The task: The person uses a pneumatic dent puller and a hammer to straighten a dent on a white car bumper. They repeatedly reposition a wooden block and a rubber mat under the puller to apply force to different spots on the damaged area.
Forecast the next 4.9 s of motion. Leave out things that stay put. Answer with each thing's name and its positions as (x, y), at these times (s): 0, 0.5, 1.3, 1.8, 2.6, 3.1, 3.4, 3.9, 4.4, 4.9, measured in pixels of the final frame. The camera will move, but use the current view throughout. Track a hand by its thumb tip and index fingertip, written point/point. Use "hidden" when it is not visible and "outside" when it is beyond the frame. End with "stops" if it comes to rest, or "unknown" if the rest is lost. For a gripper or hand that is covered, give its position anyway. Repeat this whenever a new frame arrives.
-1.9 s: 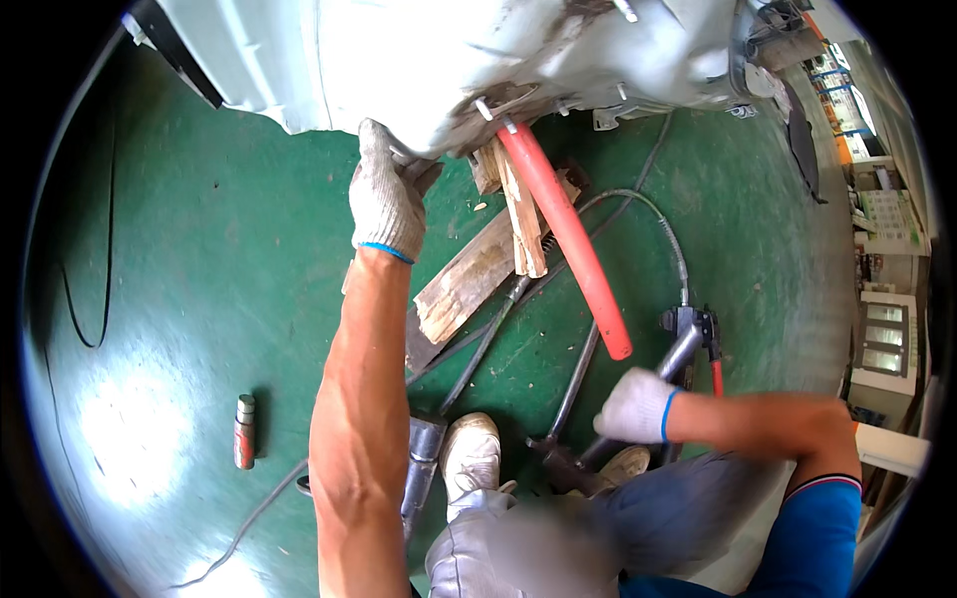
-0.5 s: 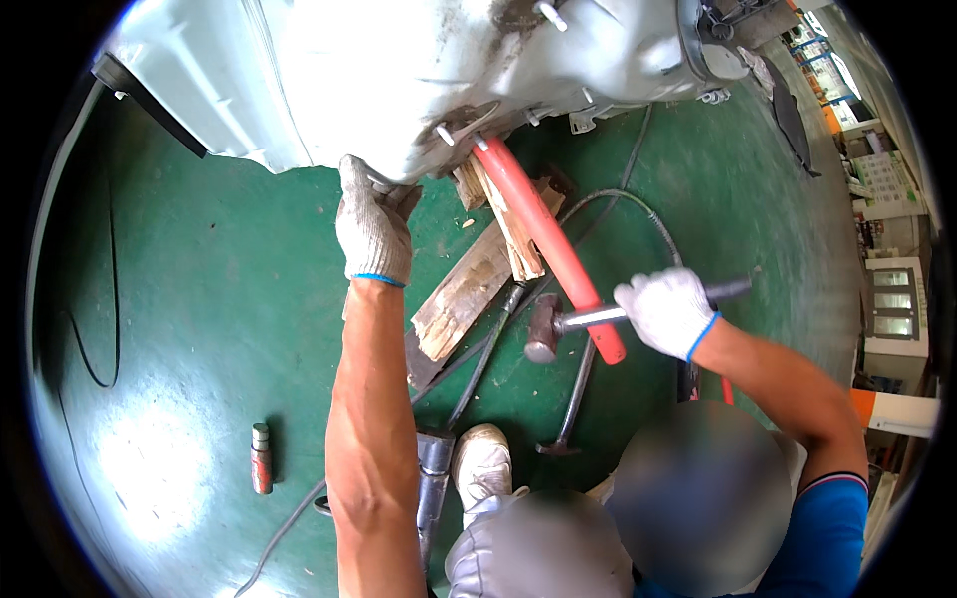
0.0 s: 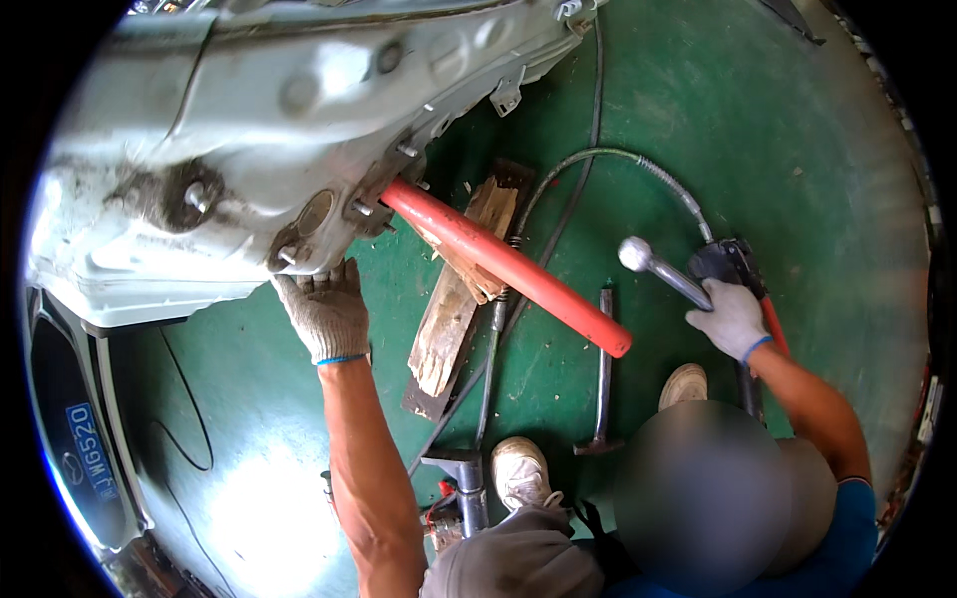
sledgehammer with metal handle: (673, 278) (637, 244) stops
red pipe: (507, 265) (507, 265) (505, 260) (487, 242) (449, 221) (462, 229) (468, 231) (478, 231) (509, 223) (494, 220)
long splintered wooden plank: (461, 296) (461, 296) (461, 296) (461, 296) (461, 296) (461, 296) (461, 296) (462, 277) (471, 266) (453, 272)
left hand: (269, 269)/(304, 247) (264, 281)/(298, 265) (266, 277)/(299, 263) (277, 265)/(312, 257) (284, 266)/(310, 252) (285, 271)/(309, 252) (329, 281)/(350, 279) (487, 277)/(491, 270) (450, 293)/(434, 281) (470, 335)/(416, 284)
right hand: (696, 316)/(709, 303) (624, 313)/(625, 276) (574, 336)/(572, 315) (543, 311)/(552, 294) (480, 277)/(495, 247) (506, 300)/(512, 265) (508, 305)/(516, 263) (524, 303)/(527, 252) (547, 283)/(555, 253) (535, 280)/(550, 252)

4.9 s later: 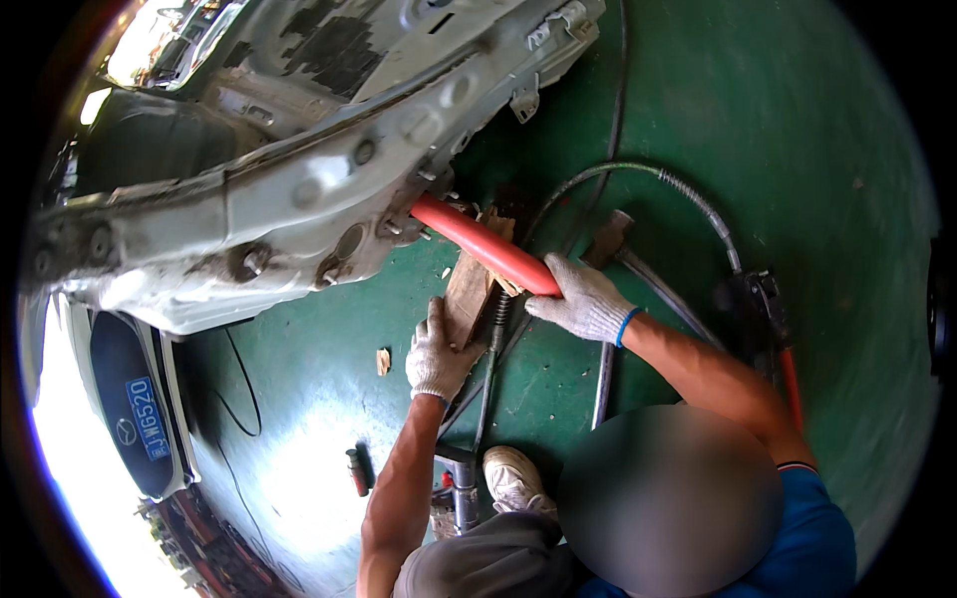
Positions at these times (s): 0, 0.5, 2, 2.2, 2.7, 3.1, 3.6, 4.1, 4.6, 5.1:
red pipe: (486, 247) (485, 248) (460, 279) (470, 279) stops
long splintered wooden plank: (473, 287) (479, 280) (502, 272) (504, 262) (488, 302) stops
black hydraulic ram with flat plate: (465, 505) (465, 505) (465, 505) (465, 505) (465, 505) (465, 505) (465, 505) (461, 536) (467, 526) (405, 541)
left hand: (481, 347)/(433, 297) (487, 346)/(437, 307) (503, 334)/(465, 298) (508, 337)/(467, 301) (406, 421)/(370, 393) (417, 490)/(393, 471) (421, 546)/(411, 544) (448, 575)/(440, 584) (462, 560)/(470, 551) (361, 581)/(362, 568)
right hand: (530, 303)/(552, 275) (531, 307)/(554, 276) (513, 343)/(523, 323) (511, 354)/(535, 330) (572, 332)/(579, 306) (580, 315)/(585, 291) (631, 370)/(630, 345) (493, 440)/(491, 433) (462, 453)/(480, 434) (472, 479)/(497, 455)

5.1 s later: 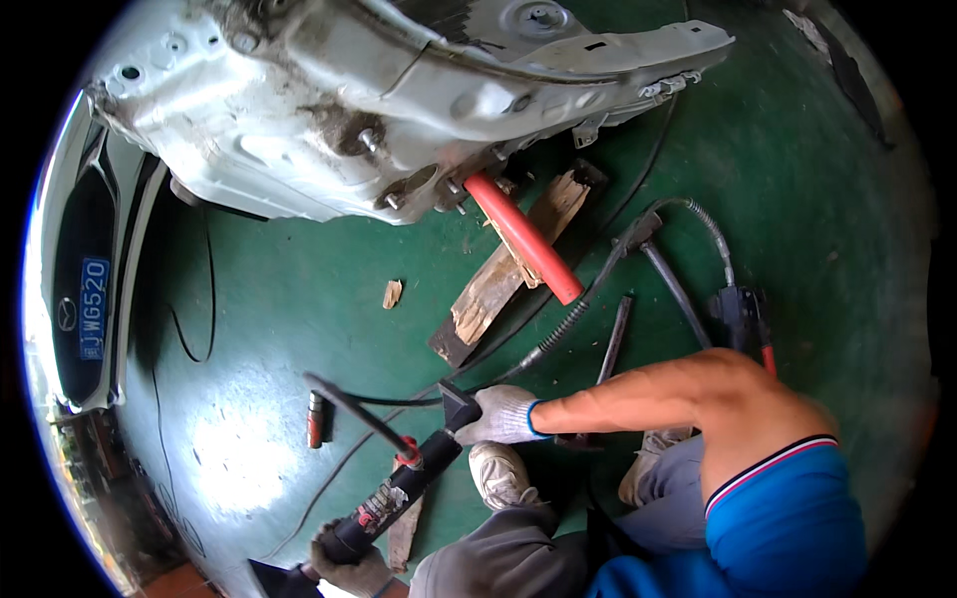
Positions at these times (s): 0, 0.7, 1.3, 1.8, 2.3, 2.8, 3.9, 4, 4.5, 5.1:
black hydraulic ram with flat plate: (395, 495) (394, 387) (526, 447) (427, 245) (462, 213) (401, 176) (373, 180) (392, 183) (416, 190) (462, 173)
left hand: (318, 546)/(318, 531) (219, 415)/(241, 391) outside/(336, 566) (464, 146)/(436, 100) (454, 142)/(408, 138) (424, 108)/(358, 146) (328, 116)/(305, 117) (315, 94)/(290, 102) (314, 175)/(271, 102) (327, 100)/(316, 88)
right hand: (462, 438)/(484, 419) (526, 352)/(532, 337) (563, 353)/(579, 367) (512, 212)/(532, 247) (480, 277)/(466, 173) (407, 227)/(420, 153) (648, 148)/(638, 131) (730, 167)/(732, 173) (741, 276)/(742, 293) (742, 294)/(741, 286)

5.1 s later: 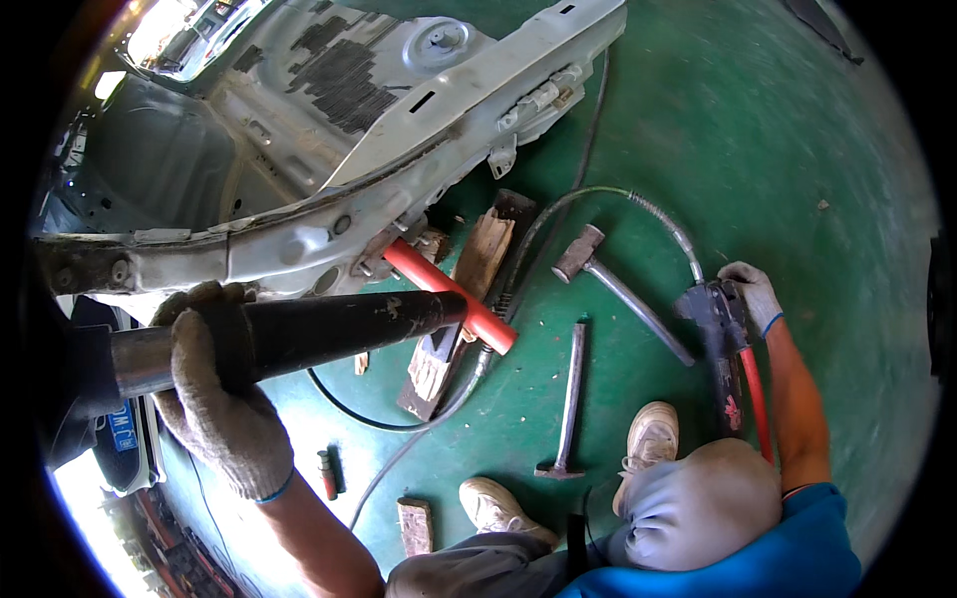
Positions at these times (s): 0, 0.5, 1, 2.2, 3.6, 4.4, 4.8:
black hydraulic ram with flat plate: (295, 333) (258, 344) (263, 348) (243, 342) (317, 242) (320, 223) (272, 241)
left hand: (184, 324)/(186, 289) (214, 306)/(203, 290) (224, 301)/(206, 294) (219, 276)/(196, 271) (208, 291)/(191, 277) (224, 254)/(205, 237) (228, 275)/(214, 255)
right hand: (725, 285)/(722, 276) (734, 265)/(727, 273) (727, 285)/(725, 270) (731, 255)/(731, 258) (428, 316)/(405, 264) (439, 316)/(424, 263) (377, 336)/(350, 265)

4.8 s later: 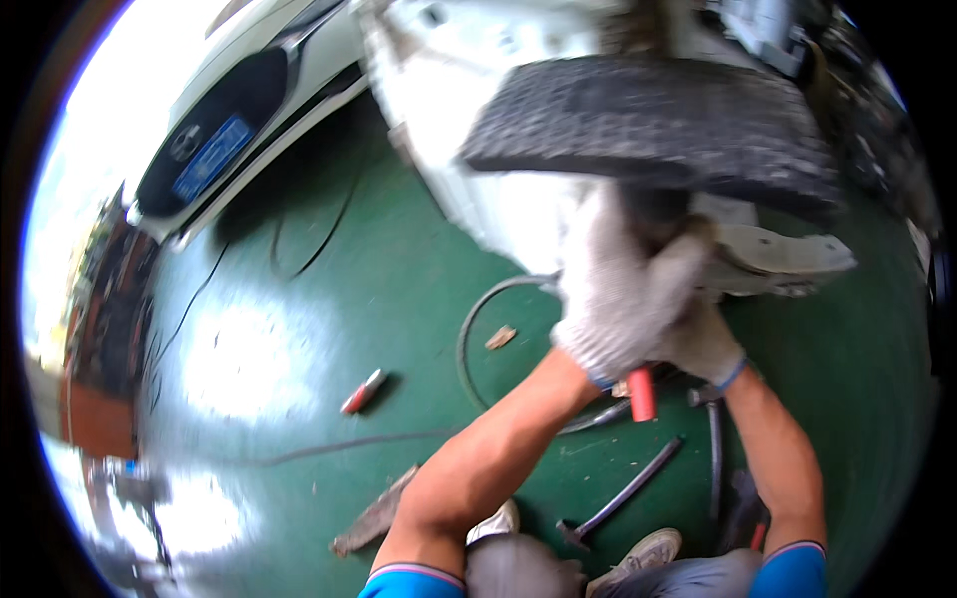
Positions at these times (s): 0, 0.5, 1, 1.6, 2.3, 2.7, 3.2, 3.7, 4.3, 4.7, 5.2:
black hydraulic ram with flat plate: (661, 227) (713, 184) (675, 264) (629, 268) (602, 265) (591, 267) (590, 255) (585, 276) (611, 276) (546, 292) (545, 277)
short weathered wooden block: (375, 514) (375, 514) (389, 516) (323, 380) (902, 402) (883, 375) (821, 268) (710, 199) (756, 275) (313, 126) (297, 111)
left hand: (687, 232)/(669, 202) (690, 268)/(631, 196) (395, 525)/(378, 503) (269, 233)/(318, 208) (569, 13)/(555, 76) (675, 185)/(542, 73) (544, 101)/(457, 82) (420, 127)/(446, 86) (471, 146)/(442, 95) (403, 123)/(375, 81) (347, 95)/(326, 81)
right hand: (628, 345)/(637, 282) (681, 312)/(685, 258) (632, 312)/(641, 286) (609, 314)/(626, 248) (602, 307)/(612, 266) (597, 306)/(604, 257) (593, 291)/(600, 257) (572, 311)/(584, 261) (637, 344)/(651, 282) (773, 489)/(783, 479) (729, 566)/(724, 570)

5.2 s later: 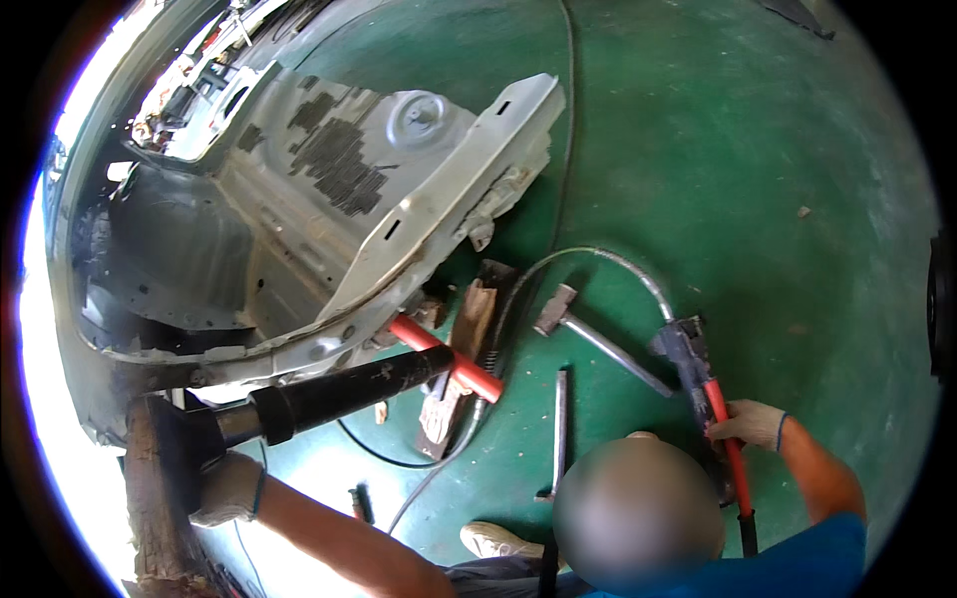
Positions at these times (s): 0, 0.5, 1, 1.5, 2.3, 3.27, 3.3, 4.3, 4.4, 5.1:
black hydraulic ram with flat plate: (317, 401) (325, 392) (200, 366) (198, 366) (249, 497) (238, 501) (239, 501) (242, 508) (242, 507) (264, 469)
short weathered wooden block: (158, 501) (204, 480) (285, 440) (258, 420) (212, 443) (198, 447) (199, 445) (189, 450) (184, 449) (236, 393)
hydraulic hand pump with red lever: (703, 392) (714, 388) (679, 378) (679, 378) (679, 378) (679, 378) (679, 378) (679, 378) (679, 378) (687, 392)
left hand: (159, 461)/(149, 450) (171, 459)/(158, 452) (169, 472)/(154, 441) (175, 475)/(159, 438) (167, 473)/(155, 442) (164, 478)/(150, 440) (165, 477)/(151, 440) (159, 470)/(142, 438) (164, 454)/(139, 458) (164, 462)/(141, 460)
right hand: (711, 434)/(714, 435) (719, 427)/(723, 417) (704, 300)/(703, 298) (704, 290)/(701, 287) (707, 272)/(708, 275) (767, 444)/(762, 440) (772, 448)/(765, 444) (752, 476)/(749, 466) (771, 483)/(768, 474) (765, 486)/(766, 470)

